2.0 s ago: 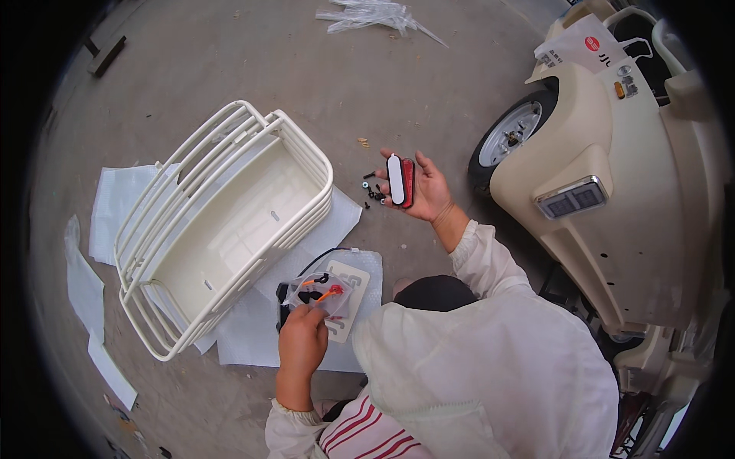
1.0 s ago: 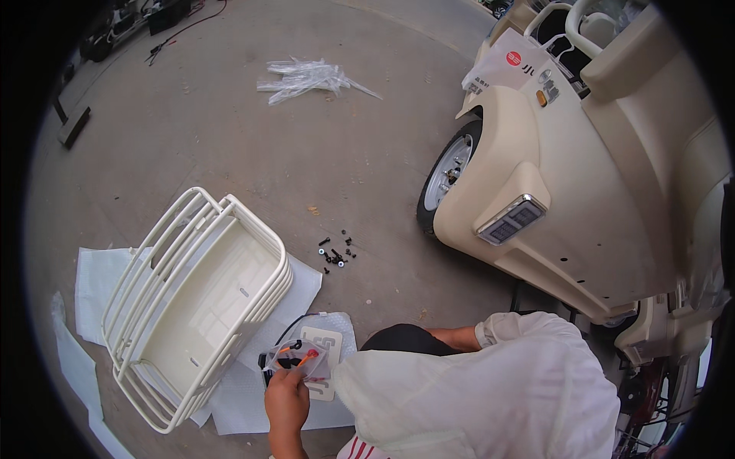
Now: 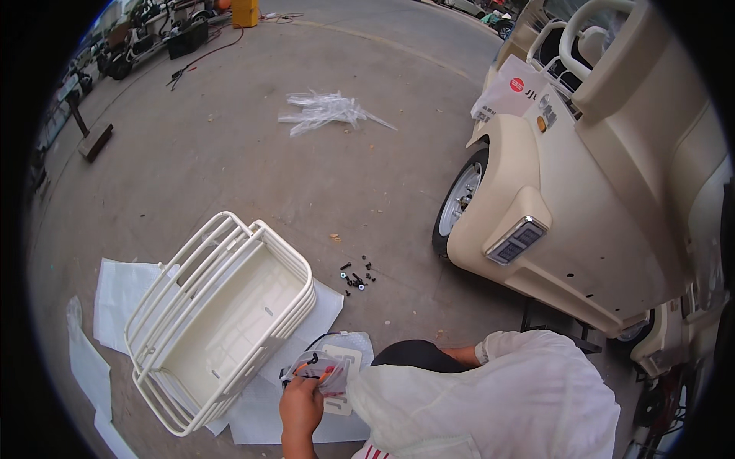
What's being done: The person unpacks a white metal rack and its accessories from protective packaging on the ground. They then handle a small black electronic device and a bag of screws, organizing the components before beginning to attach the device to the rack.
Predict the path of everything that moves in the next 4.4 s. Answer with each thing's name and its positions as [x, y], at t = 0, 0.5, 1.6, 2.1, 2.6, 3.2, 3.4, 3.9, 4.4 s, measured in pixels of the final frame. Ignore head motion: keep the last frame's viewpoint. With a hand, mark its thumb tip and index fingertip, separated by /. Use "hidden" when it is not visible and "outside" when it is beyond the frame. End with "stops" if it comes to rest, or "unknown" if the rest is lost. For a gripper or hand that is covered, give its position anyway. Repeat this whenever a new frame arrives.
red and white reflectors: [393, 324] [359, 317] [322, 383] [322, 381] [317, 380] [394, 344] [423, 337] hidden hidden
clear zip bag of accessories: [318, 373] [322, 370] [312, 376] [322, 384] [322, 383] [386, 316] [413, 310] [336, 381] [355, 429]
left hand: [318, 390]/[319, 385] [320, 391]/[321, 384] [329, 403]/[330, 393] [332, 412]/[334, 401] [329, 414]/[331, 401] [344, 395]/[342, 379] [349, 394]/[347, 378] [334, 390]/[303, 364] [346, 433]/[345, 420]
right hand: [415, 357]/[409, 358] [356, 285]/[338, 317] [340, 389]/[320, 387] [341, 382]/[327, 380] [368, 385]/[326, 359] [396, 294]/[390, 305] [416, 286]/[411, 297] [348, 365]/[345, 380] [363, 275]/[364, 273]

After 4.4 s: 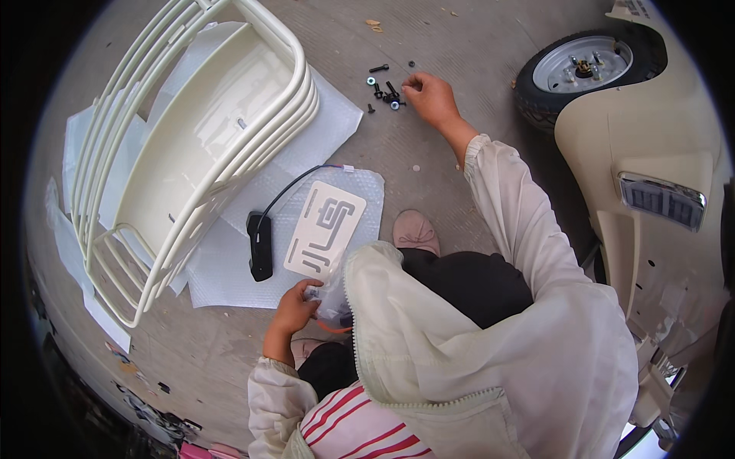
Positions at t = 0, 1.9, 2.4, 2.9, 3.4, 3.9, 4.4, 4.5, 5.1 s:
clear zip bag of accessories: [331, 301] [314, 285] stops
long black bolt: [379, 69] [447, 94] stops
long black bolt: [392, 88] [448, 97] [447, 101] stops
short black screw: [371, 109] [371, 109] [371, 109] [371, 109] [371, 109] [428, 132] stops
left hand: [319, 305]/[321, 286] [298, 284]/[289, 264] stops
right hand: [403, 90]/[405, 87] [445, 98]/[450, 91] [422, 81]/[415, 72] [391, 102]/[396, 95] [372, 121]/[381, 113] [424, 136]/[437, 130] [413, 101]/[412, 89] [416, 100]/[414, 91] [423, 102]/[420, 95]

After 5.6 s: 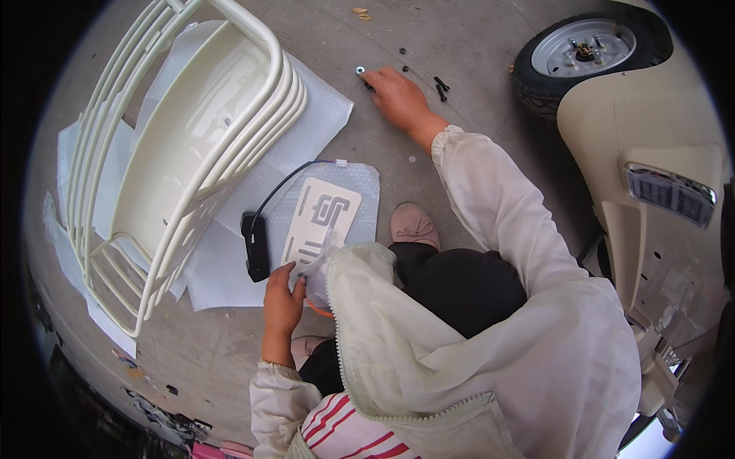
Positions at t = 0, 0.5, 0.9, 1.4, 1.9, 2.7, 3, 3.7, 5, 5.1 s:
long black bolt: [442, 84] [442, 84] [442, 84] [442, 84] [442, 84] [440, 85] [456, 93] [449, 96] [458, 113] [458, 113]
long black bolt: [441, 93] [441, 93] [441, 93] [441, 93] [441, 93] [440, 90] [449, 98] hidden [454, 114] [454, 114]
black bolt with nut: [367, 84] [393, 64] [423, 86] [458, 116] [443, 122] [450, 129] [450, 129] [450, 129] hidden hidden
black bolt with nut: [383, 88] [383, 88] [389, 89] [459, 114] [443, 119] [438, 112] [438, 112] [438, 112] hidden hidden
right hand: [376, 93]/[367, 77] [394, 72]/[389, 66] [398, 92]/[400, 85] [455, 109]/[450, 107] [437, 125]/[443, 116] [439, 92]/[442, 81] [449, 99]/[450, 92] [443, 103]/[447, 96] [421, 134]/[423, 125] [421, 135]/[423, 126]

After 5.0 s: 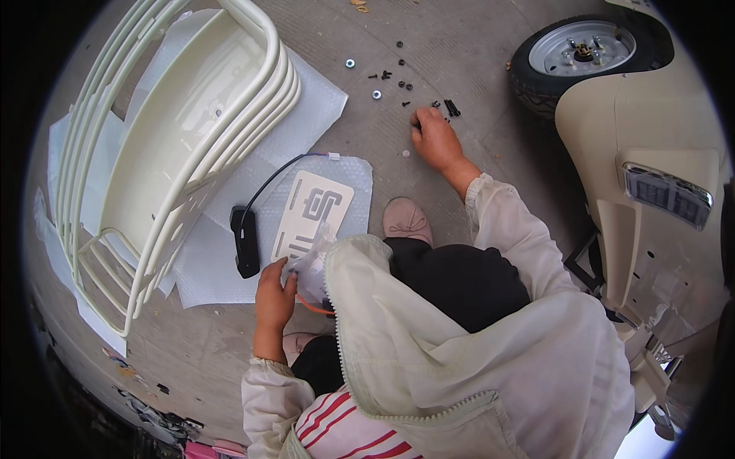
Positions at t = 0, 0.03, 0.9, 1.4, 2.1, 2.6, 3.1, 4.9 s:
right hand: [416, 128]/[417, 119] [416, 130]/[418, 121] [404, 107]/[405, 101] [404, 110]/[404, 100] [400, 81]/[406, 77] [410, 66]/[412, 78] [408, 63]/[417, 65] [429, 80]/[428, 65]

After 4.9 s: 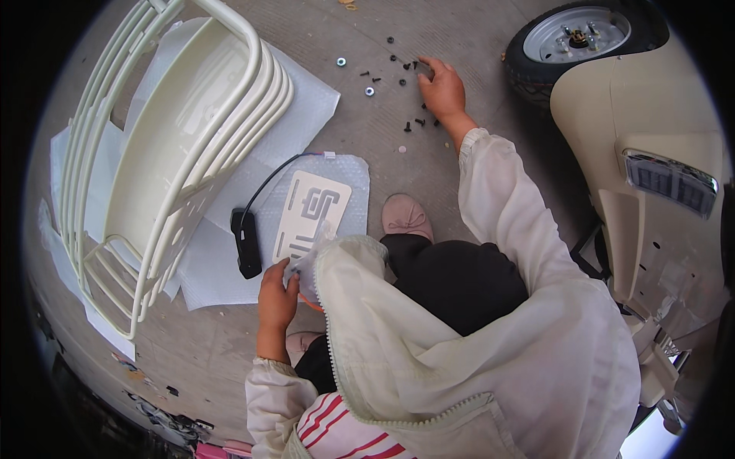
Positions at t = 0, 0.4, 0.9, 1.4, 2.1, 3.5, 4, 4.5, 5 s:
clear zip bag of accessories: [304, 273] [304, 273] [304, 273] [307, 274] [312, 276] [327, 279] [332, 284] stops
black and red tail light with cable: [246, 242] [246, 242] [246, 242] [246, 242] [246, 242] [246, 242] [248, 235] [249, 259] [239, 305]
right hand: [423, 75]/[421, 59] [418, 82]/[416, 62] [376, 86]/[377, 81] [374, 79]/[376, 67] [376, 78]/[369, 71] [354, 161]/[355, 177] [339, 149]/[338, 159] [236, 138]/[215, 112] [192, 177]/[209, 134]

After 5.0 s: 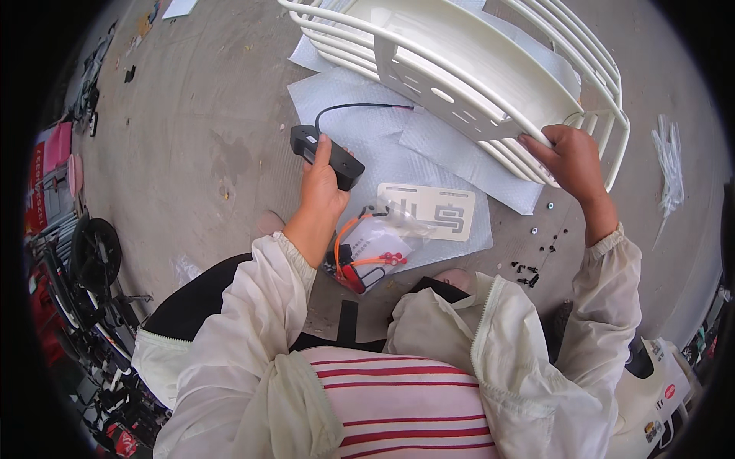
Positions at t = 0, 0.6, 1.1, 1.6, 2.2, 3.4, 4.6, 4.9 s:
black and red tail light with cable: [327, 157] [342, 89] [345, 82] [322, 79] [335, 89] [334, 83] [404, 91] [407, 92]
white metal basket rack: [465, 75] [448, 73] stops
left hand: [322, 137]/[329, 142] [339, 95]/[345, 75] [332, 79]/[359, 68] [286, 78]/[361, 67] [300, 83]/[375, 82] [313, 95]/[363, 77] [381, 106]/[416, 80] [383, 98]/[384, 62]
right hand: [523, 137]/[551, 155] [526, 101]/[547, 141] [520, 104]/[539, 142] [523, 101]/[542, 142] [523, 99]/[533, 137] [524, 99]/[535, 138] [518, 101]/[538, 147] [518, 102]/[536, 145]

